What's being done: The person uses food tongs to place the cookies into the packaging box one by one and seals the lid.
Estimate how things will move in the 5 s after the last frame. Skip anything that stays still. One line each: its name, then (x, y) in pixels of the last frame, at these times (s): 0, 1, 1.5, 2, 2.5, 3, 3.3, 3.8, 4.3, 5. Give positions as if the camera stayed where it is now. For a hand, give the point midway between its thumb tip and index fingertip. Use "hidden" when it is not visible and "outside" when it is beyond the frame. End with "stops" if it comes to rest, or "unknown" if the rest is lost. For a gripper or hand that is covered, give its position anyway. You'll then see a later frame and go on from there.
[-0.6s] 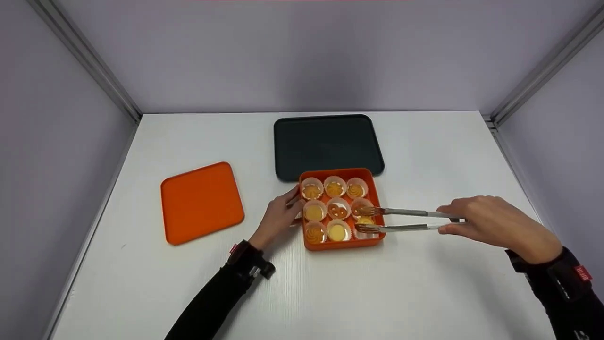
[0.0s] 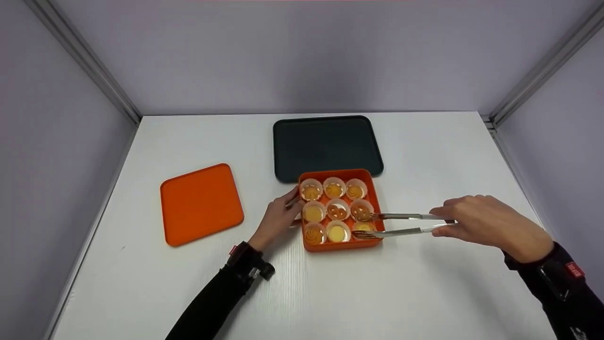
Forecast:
metal food tongs: (425, 224) (411, 189) (422, 189) (433, 191) (441, 194) stops
right hand: (433, 230) (421, 201) (427, 198) (437, 201) (447, 201) (449, 199) (443, 196) (421, 195) (414, 190) (409, 188)

